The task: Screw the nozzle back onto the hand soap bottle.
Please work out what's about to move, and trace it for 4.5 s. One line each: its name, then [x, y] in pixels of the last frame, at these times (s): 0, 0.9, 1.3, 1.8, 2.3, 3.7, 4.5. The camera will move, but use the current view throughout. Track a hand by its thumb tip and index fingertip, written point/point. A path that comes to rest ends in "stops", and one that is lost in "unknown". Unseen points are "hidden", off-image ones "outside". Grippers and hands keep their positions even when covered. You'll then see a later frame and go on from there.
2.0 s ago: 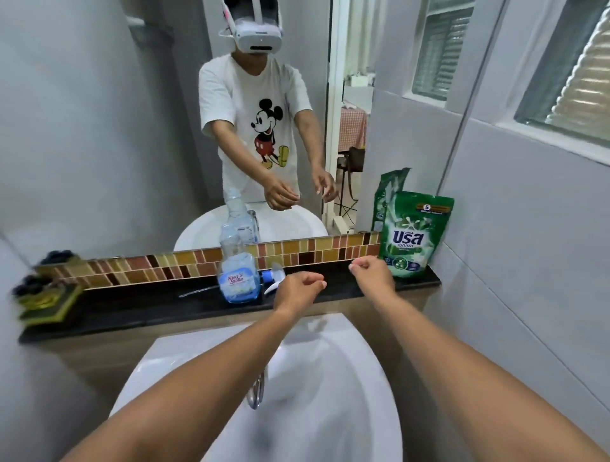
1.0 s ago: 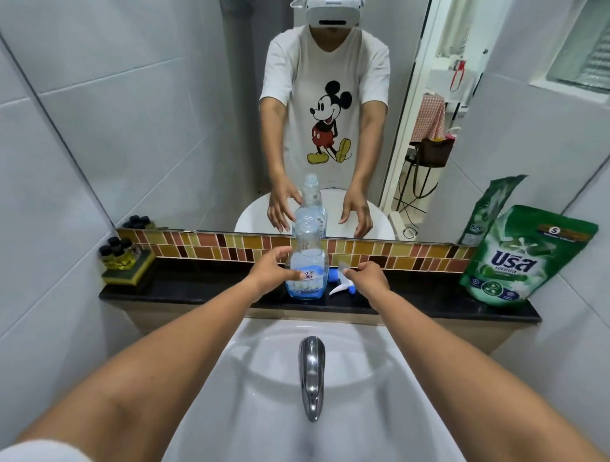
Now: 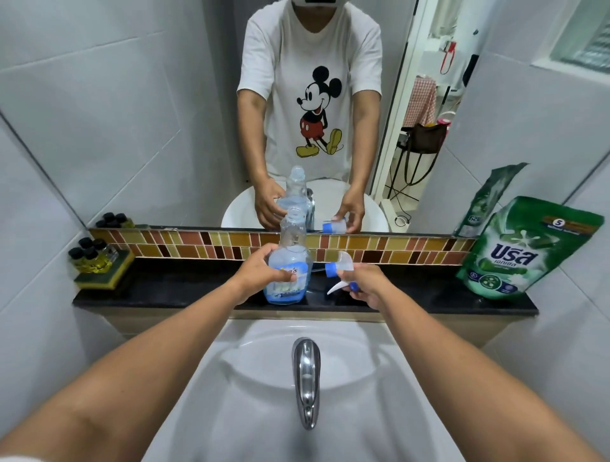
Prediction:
clear soap bottle with blue label: [289, 265] [230, 275] [226, 273] [247, 273] [280, 271] stops
white and blue spray nozzle: [341, 271] [391, 187] [396, 177] [348, 186] [319, 209] [325, 211] [326, 215]
left hand: [293, 281]/[285, 258] [242, 284]/[227, 260] [239, 284]/[226, 261] [254, 290]/[244, 258] [287, 284]/[280, 258] [292, 283]/[284, 257] [288, 283]/[285, 256]
right hand: [339, 275]/[341, 272] [390, 191]/[393, 183] [395, 182]/[399, 173] [352, 190]/[354, 179] [323, 214]/[319, 196] [315, 225]/[325, 207] [323, 232]/[312, 219]

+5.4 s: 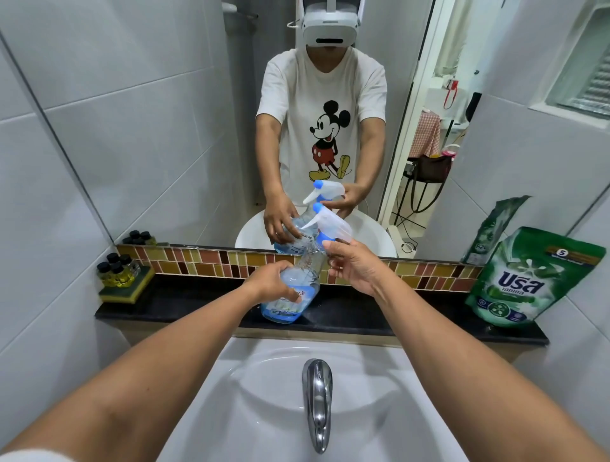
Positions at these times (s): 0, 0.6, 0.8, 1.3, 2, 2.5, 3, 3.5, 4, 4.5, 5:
white and blue spray nozzle: [329, 227] [331, 228] [329, 225] [334, 225] [337, 228] [336, 223] [333, 224] [334, 228] [334, 227] [339, 228] [342, 229]
right hand: [321, 246]/[321, 240] [319, 240]/[319, 239] [323, 236]/[318, 235] [323, 234]/[322, 234] [321, 234]/[323, 236] [318, 235]/[322, 238] [322, 236]/[321, 235] [323, 237]/[323, 238] [324, 241]/[323, 238] [330, 238]/[325, 237] [331, 238]/[327, 240]

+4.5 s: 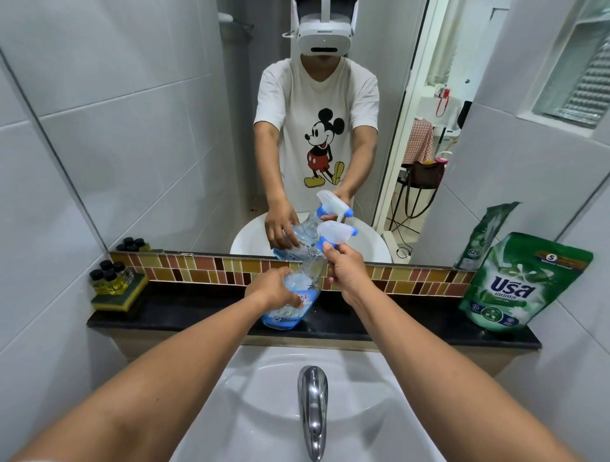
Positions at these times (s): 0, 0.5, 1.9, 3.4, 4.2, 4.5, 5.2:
clear soap bottle with blue label: [297, 292] [298, 292] [302, 292] [301, 294] [293, 294] [279, 297] [273, 297]
white and blue spray nozzle: [334, 234] [336, 235] [340, 237] [343, 245] [326, 238] [291, 238] [279, 239]
left hand: [305, 305]/[294, 278] [305, 306]/[295, 279] [307, 304]/[295, 276] [301, 310]/[296, 271] [293, 311]/[289, 278] [276, 316]/[277, 286] [256, 316]/[255, 294]
right hand: [325, 244]/[320, 243] [326, 244]/[322, 246] [329, 249]/[327, 244] [340, 242]/[340, 231] [319, 236]/[332, 213] [302, 278]/[322, 250] [282, 308]/[289, 288]

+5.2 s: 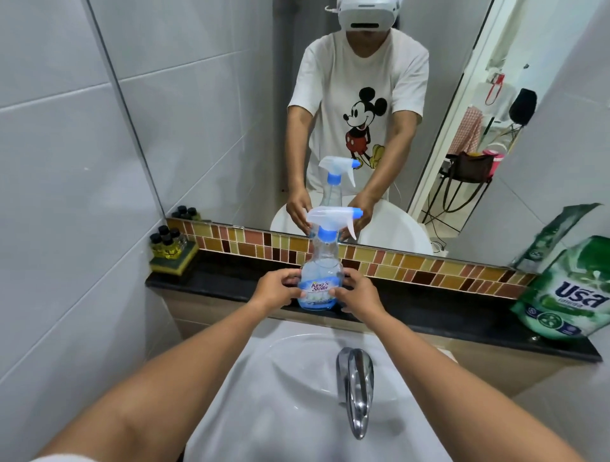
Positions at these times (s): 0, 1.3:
clear soap bottle with blue label: [321, 277] [211, 250]
white and blue spray nozzle: [332, 221] [208, 193]
left hand: [304, 294]/[303, 273] [192, 258]/[188, 238]
right hand: [330, 289]/[337, 271] [218, 256]/[230, 242]

